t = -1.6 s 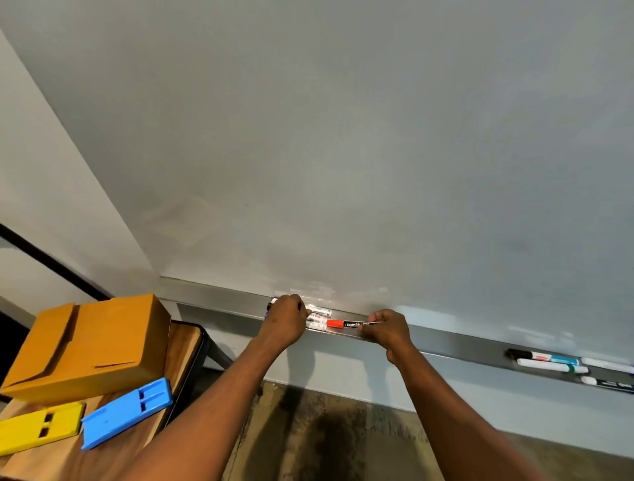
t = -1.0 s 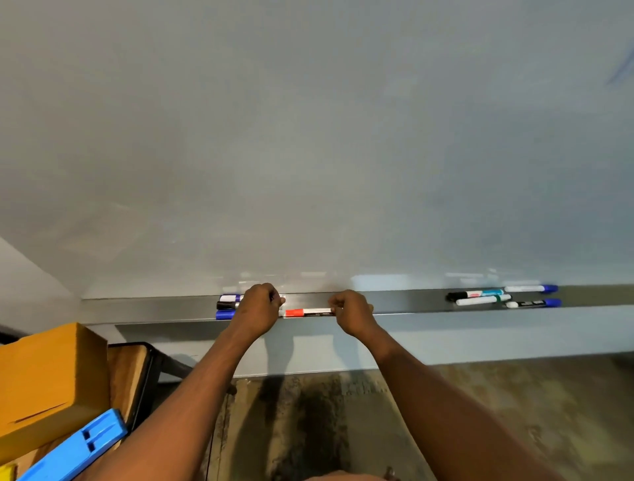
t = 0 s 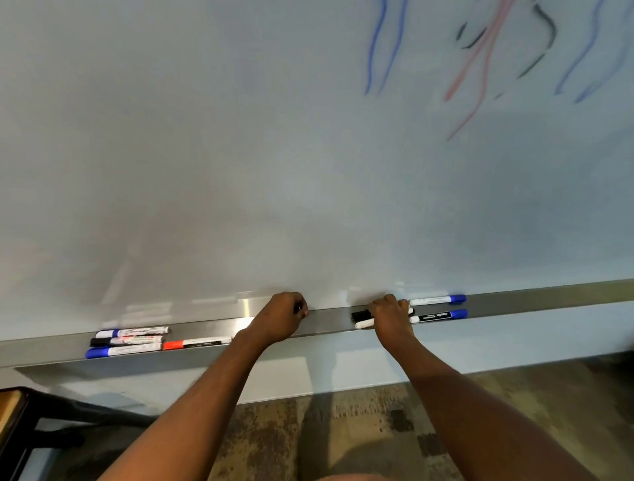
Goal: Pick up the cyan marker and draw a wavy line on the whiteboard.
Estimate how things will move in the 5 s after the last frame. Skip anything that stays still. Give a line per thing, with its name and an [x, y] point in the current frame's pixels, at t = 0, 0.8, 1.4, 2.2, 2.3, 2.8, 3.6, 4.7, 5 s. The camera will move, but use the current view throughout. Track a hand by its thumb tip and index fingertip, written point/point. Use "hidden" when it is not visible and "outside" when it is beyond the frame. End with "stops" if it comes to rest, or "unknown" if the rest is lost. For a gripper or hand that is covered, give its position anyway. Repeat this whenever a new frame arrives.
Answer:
cyan marker with black cap: [381, 312] [381, 274] [491, 190] outside outside [596, 137] [446, 191] [271, 240] [197, 289]
left hand: [305, 310]/[306, 315] [381, 268]/[378, 273] [485, 191]/[486, 197] [460, 170]/[475, 164] [474, 163]/[492, 153] [537, 133]/[551, 120] [444, 175]/[453, 155] [137, 320]/[135, 306] outside
right hand: [383, 319]/[372, 313] [393, 270]/[391, 257] [517, 156]/[495, 180] outside outside outside [497, 172]/[503, 173] [157, 293]/[163, 300] outside

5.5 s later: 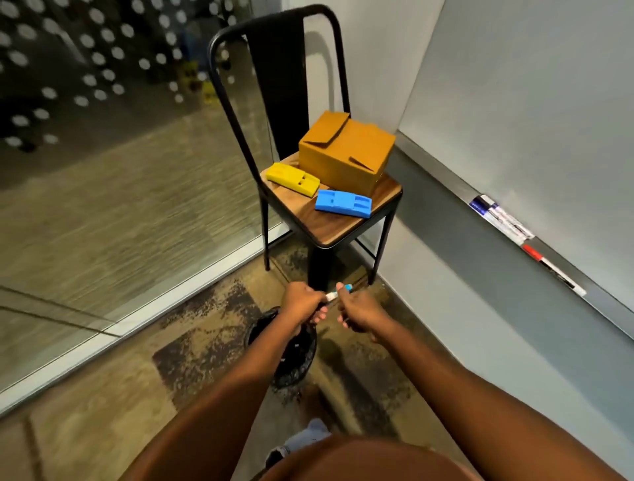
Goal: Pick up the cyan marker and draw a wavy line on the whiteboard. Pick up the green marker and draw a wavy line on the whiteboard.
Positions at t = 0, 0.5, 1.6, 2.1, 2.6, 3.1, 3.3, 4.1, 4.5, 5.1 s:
cyan marker with black cap: [335, 294] [283, 350] stops
left hand: [325, 300]/[323, 304] [263, 340]/[261, 343] [344, 334]/[338, 338] [507, 357]/[494, 362] outside/[631, 412] outside outside outside unknown
right hand: [339, 283]/[338, 313] [352, 335]/[362, 348] [413, 350]/[420, 357] [575, 391]/[575, 394] outside outside outside outside unknown

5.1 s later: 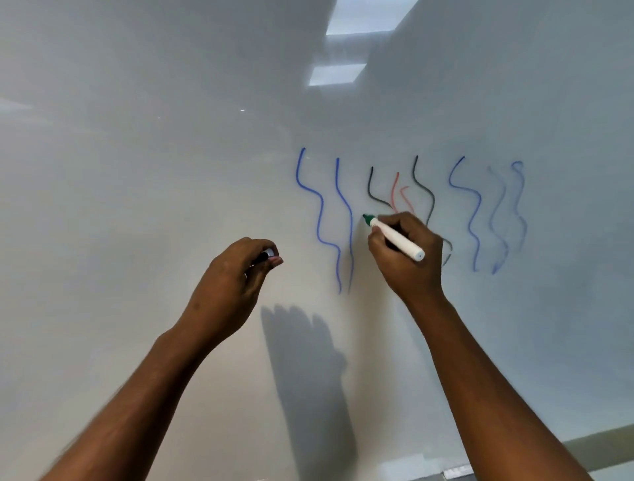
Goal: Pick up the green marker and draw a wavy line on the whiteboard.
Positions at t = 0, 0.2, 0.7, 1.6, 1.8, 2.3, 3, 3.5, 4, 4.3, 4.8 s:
white marker with green tip: [394, 237] [411, 280] [431, 306] [410, 307] [404, 309] [384, 331] outside outside hidden hidden hidden
left hand: [275, 257]/[275, 260] [283, 261]/[283, 264] [326, 290]/[332, 276] [347, 317]/[359, 302] [360, 322]/[368, 300] [354, 349]/[348, 333] outside outside unknown
right hand: [375, 237]/[376, 235] [390, 278]/[391, 275] [414, 300]/[412, 296] [394, 309]/[391, 310] [400, 309]/[394, 310] [375, 331]/[374, 332] outside outside outside outside outside

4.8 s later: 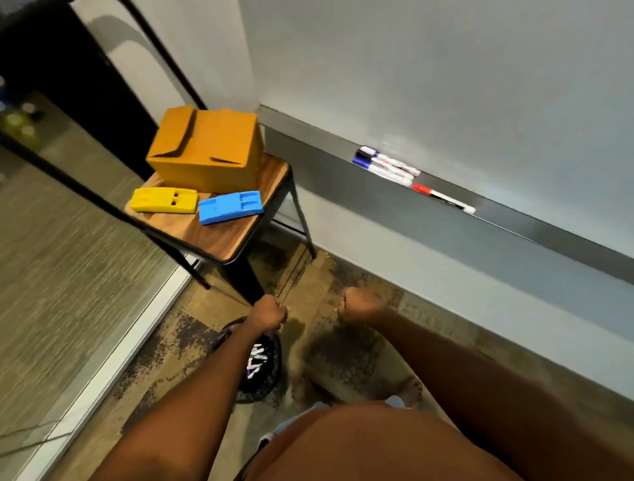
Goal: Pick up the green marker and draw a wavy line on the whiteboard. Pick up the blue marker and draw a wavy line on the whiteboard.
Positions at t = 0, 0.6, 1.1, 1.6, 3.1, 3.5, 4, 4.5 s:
left hand: [292, 308]/[287, 322] [461, 266]/[443, 286] [598, 283]/[573, 298] [626, 283]/[594, 297] unknown
right hand: [338, 309]/[346, 309] [471, 284]/[478, 271] outside outside unknown

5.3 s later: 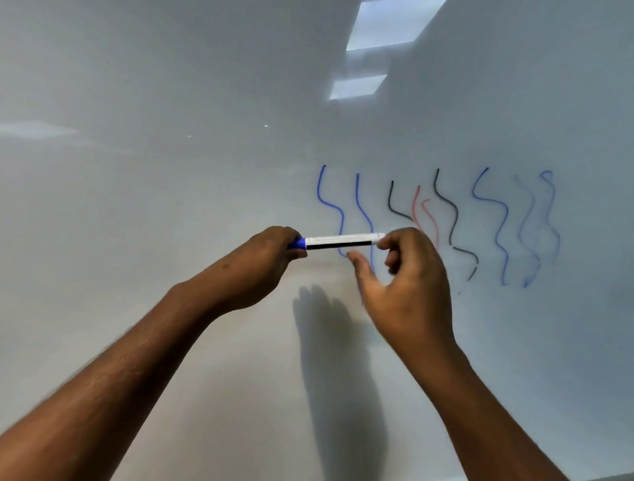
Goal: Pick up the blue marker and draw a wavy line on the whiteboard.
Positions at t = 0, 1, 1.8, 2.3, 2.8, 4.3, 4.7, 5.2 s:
blue marker with black label: [337, 241] [345, 302] [346, 293] [348, 292] [431, 250] [327, 247] [345, 323] [373, 366]
left hand: [302, 246]/[299, 249] [336, 292]/[324, 308] [334, 288]/[339, 300] [338, 286]/[340, 294] [267, 241]/[265, 258] [250, 222]/[251, 219] [252, 226]/[252, 219] [255, 231]/[252, 224]
right hand: [353, 253]/[379, 251] [326, 301]/[345, 306] [338, 294]/[344, 294] [339, 294]/[357, 299] [413, 244]/[431, 271] [314, 245]/[316, 244] [339, 316]/[337, 313] [363, 361]/[361, 363]

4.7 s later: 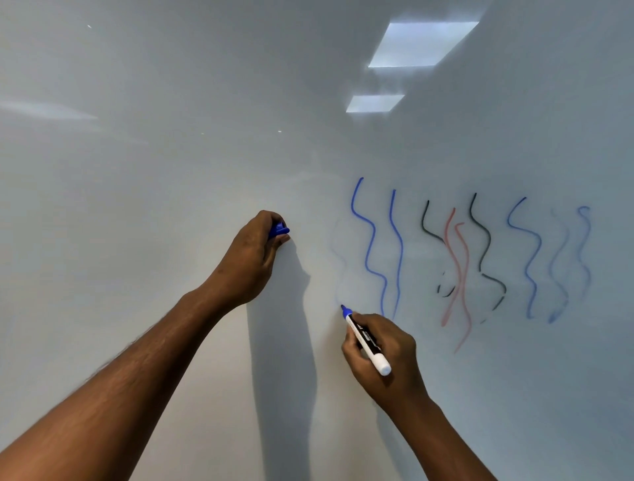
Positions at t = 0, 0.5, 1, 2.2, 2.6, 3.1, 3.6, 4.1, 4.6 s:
blue marker with black label: [367, 341] [391, 390] [347, 274] [370, 457] outside outside hidden hidden hidden
left hand: [282, 231]/[282, 224] [285, 236]/[281, 230] [261, 238]/[254, 230] [298, 472]/[302, 458] outside outside unknown
right hand: [361, 333]/[361, 331] [381, 383]/[380, 386] [330, 280]/[337, 288] [356, 462]/[349, 459] outside outside outside outside outside

